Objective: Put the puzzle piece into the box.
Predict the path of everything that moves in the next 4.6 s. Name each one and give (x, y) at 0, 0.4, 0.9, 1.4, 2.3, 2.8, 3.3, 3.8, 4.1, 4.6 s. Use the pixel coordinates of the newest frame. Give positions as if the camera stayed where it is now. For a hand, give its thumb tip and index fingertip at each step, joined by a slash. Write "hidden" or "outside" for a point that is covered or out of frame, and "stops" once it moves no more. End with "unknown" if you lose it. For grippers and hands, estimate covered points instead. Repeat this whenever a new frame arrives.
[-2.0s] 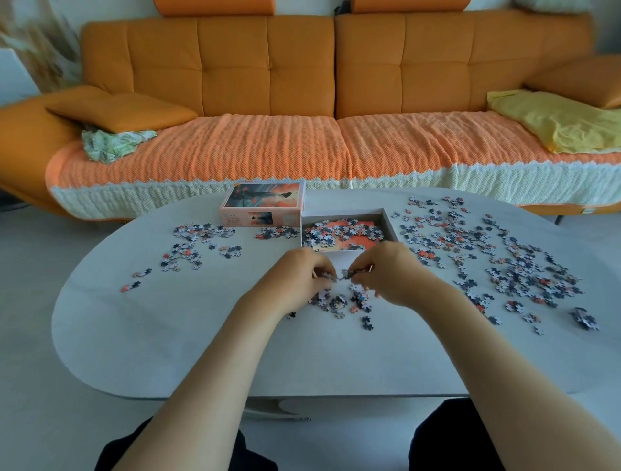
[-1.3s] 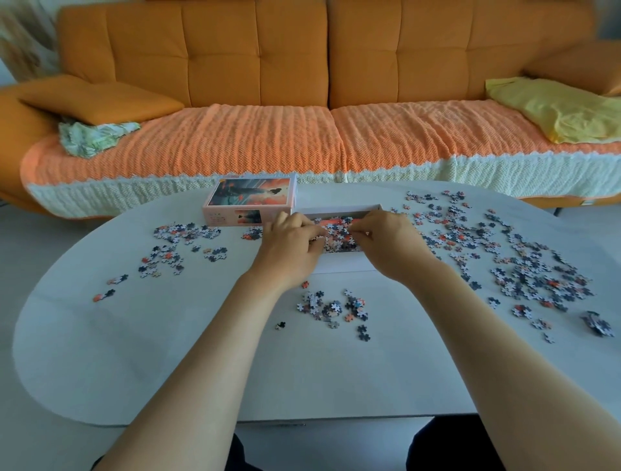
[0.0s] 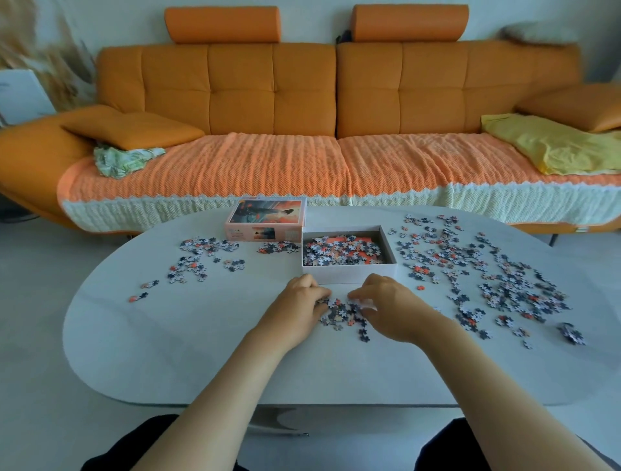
small bunch of puzzle pieces: (342, 314) (344, 316) (339, 313) (339, 311) (339, 300) (338, 309) stops
left hand: (328, 302)/(331, 288) (322, 312)/(322, 279) (333, 306)/(327, 296) (336, 326)/(328, 281) (336, 303)/(336, 297) (339, 248)/(337, 232) (336, 300)/(338, 275) (338, 315)/(337, 289) (335, 320)/(336, 293) (335, 316)/(334, 305)
right hand: (365, 305)/(346, 297) (365, 333)/(356, 303) (359, 336)/(349, 291) (346, 325)/(344, 286) (340, 302)/(338, 297) (344, 251)/(336, 240) (348, 308)/(342, 282) (344, 318)/(341, 296) (338, 324)/(339, 302) (335, 317)/(336, 307)

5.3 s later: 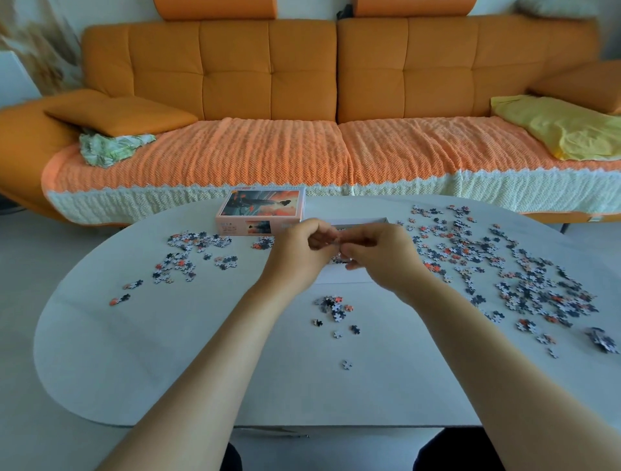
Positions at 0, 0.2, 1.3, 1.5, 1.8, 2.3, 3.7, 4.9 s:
left hand: (335, 246)/(338, 238) (329, 241)/(335, 228) (329, 312)/(331, 307) (328, 307)/(328, 307) (325, 270)/(325, 267) (323, 252)/(329, 247) (222, 270)/(207, 242) (175, 252)/(167, 227)
right hand: (346, 248)/(339, 240) (354, 238)/(344, 227) (343, 309)/(342, 308) (351, 256)/(348, 256) (350, 248)/(343, 248) (349, 288)/(347, 284) (242, 256)/(268, 238) (189, 258)/(194, 237)

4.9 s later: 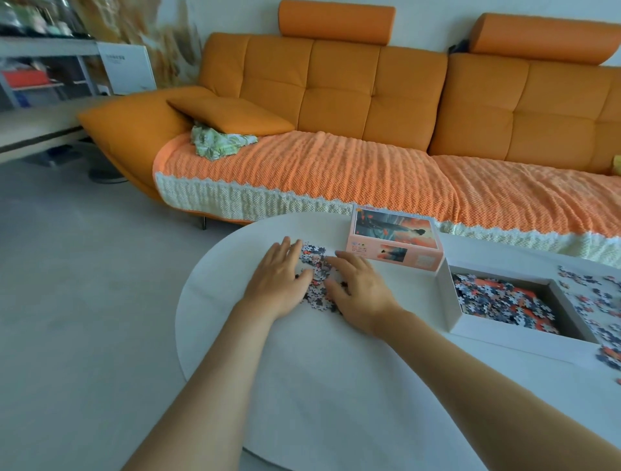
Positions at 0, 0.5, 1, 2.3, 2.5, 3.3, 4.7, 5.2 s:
large bunch of puzzle pieces: (317, 279) (322, 285) (362, 327) (548, 414) (531, 408) stops
left hand: (311, 265)/(301, 236) (323, 266)/(330, 247) (370, 328)/(352, 294) (560, 411)/(518, 335) (512, 396)/(498, 341) (522, 330)/(522, 317) (523, 342)/(509, 305) (529, 331)/(525, 307)
right hand: (328, 276)/(329, 253) (327, 281)/(331, 251) (361, 334)/(360, 296) (564, 375)/(534, 354) (553, 397)/(528, 355) (539, 344)/(530, 335) (518, 334)/(508, 303) (569, 337)/(536, 329)

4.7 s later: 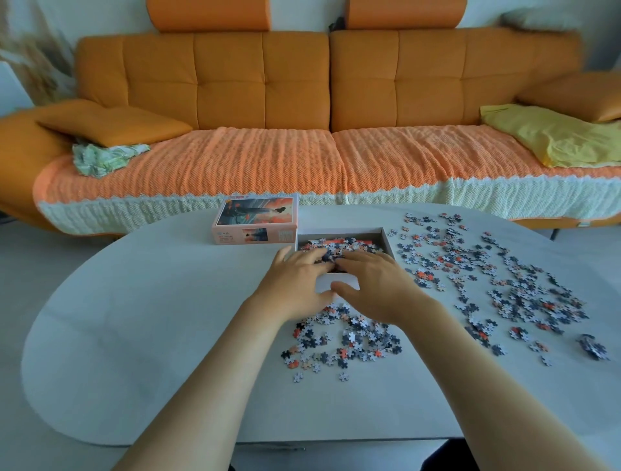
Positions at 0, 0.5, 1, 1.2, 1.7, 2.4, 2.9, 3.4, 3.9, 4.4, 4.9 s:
large bunch of puzzle pieces: (342, 339) (342, 339) (363, 340) (368, 336) (355, 324) (347, 321) (338, 318) (316, 333) (316, 333) (316, 333) (333, 328)
left hand: (340, 285)/(337, 257) (329, 276)/(329, 257) (369, 367)/(343, 289) (380, 358)/(358, 288) (367, 332)/(356, 283) (349, 339)/(340, 290) (334, 316)/(342, 299) (341, 264)/(340, 255) (334, 259)/(339, 250) (324, 345)/(318, 305) (336, 342)/(330, 290)
right hand: (332, 280)/(335, 256) (359, 273)/(340, 273) (387, 307)/(357, 292) (393, 349)/(379, 307) (372, 325)/(362, 294) (358, 339)/(355, 295) (352, 315)/(344, 305) (353, 257)/(346, 248) (354, 264)/(343, 268) (348, 301)/(331, 295) (363, 317)/(330, 303)

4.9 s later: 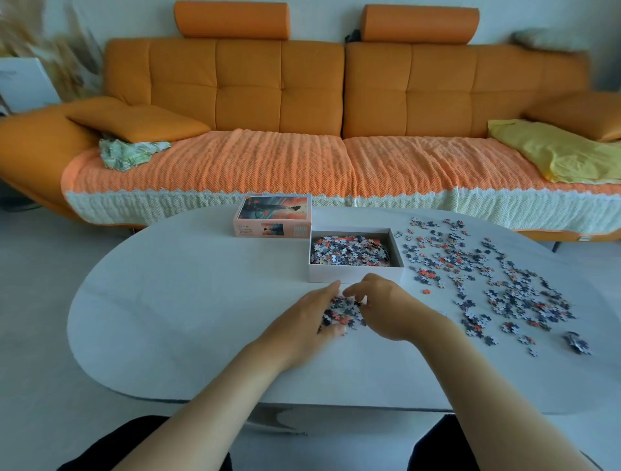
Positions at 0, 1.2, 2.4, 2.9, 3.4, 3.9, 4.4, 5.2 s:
left hand: (346, 324)/(341, 279) (342, 316)/(340, 300) (333, 250)/(342, 233) (343, 268)/(345, 245) (347, 270)/(353, 236) (306, 323)/(315, 301) (326, 310)/(336, 296) (338, 324)/(340, 311)
right hand: (370, 304)/(341, 292) (345, 312)/(341, 299) (353, 259)/(352, 268) (354, 257)/(354, 250) (355, 271)/(351, 255) (359, 300)/(340, 292) (373, 319)/(360, 290) (357, 332)/(353, 308)

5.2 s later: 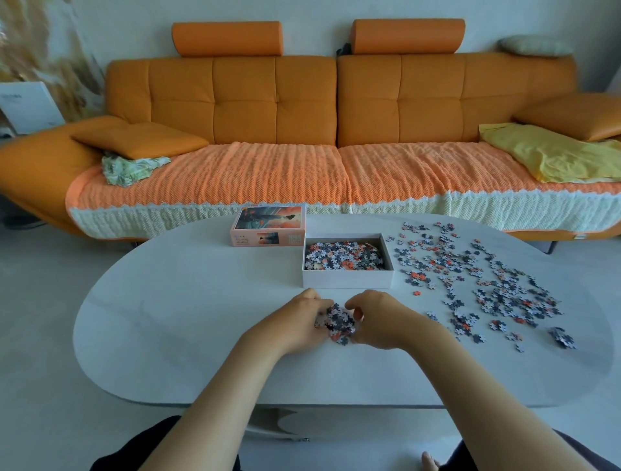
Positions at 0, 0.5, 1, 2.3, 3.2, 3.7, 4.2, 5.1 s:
large bunch of puzzle pieces: (338, 321) (336, 315) (331, 313) (333, 313) (335, 317) (338, 318) (324, 328) (324, 328)
left hand: (330, 327)/(333, 315) (340, 330)/(338, 317) (330, 318)/(332, 310) (324, 325)/(325, 302) (336, 332)/(333, 300) (336, 321)/(339, 314) (334, 286)/(335, 282) (315, 294)/(317, 288)
right hand: (349, 334)/(345, 311) (335, 335)/(338, 315) (338, 322)/(335, 316) (343, 295)/(328, 289) (341, 327)/(342, 302) (340, 320)/(337, 314) (344, 285)/(342, 286) (325, 305)/(316, 298)

